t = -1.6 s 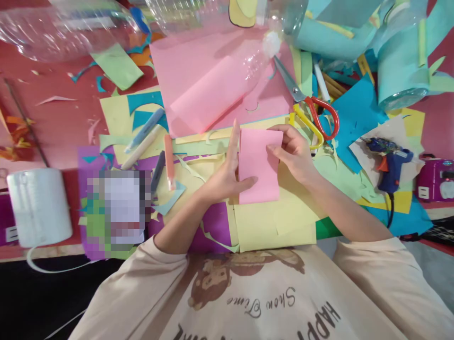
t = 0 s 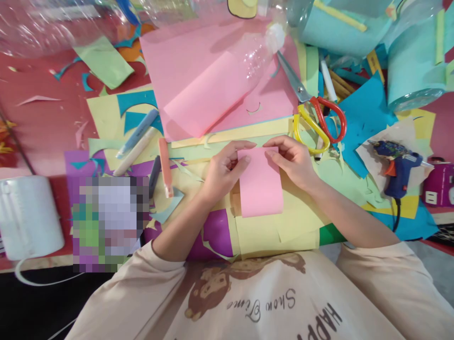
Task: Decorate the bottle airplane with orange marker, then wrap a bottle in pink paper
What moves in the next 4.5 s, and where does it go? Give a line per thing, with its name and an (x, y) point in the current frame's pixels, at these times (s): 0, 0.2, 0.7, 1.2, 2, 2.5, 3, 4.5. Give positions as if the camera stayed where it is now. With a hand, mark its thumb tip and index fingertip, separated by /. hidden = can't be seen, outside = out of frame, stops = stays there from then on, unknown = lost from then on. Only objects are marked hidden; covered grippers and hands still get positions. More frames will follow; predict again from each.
small pink paper strip: (260, 181) (260, 181) (259, 187) (260, 176) (267, 160) (265, 160) (264, 150) (268, 128)
left hand: (251, 158)/(254, 149) (251, 156)/(254, 149) (255, 161)/(260, 154) (258, 165)/(254, 135) (254, 163)/(256, 137) (251, 160)/(255, 137) (240, 154)/(237, 127) (223, 141)/(216, 137)
right hand: (265, 152)/(265, 150) (265, 151)/(265, 149) (261, 158)/(265, 164) (272, 147)/(277, 158) (287, 134)/(291, 149) (286, 137)/(291, 152) (297, 131)/(301, 150) (311, 122)/(307, 141)

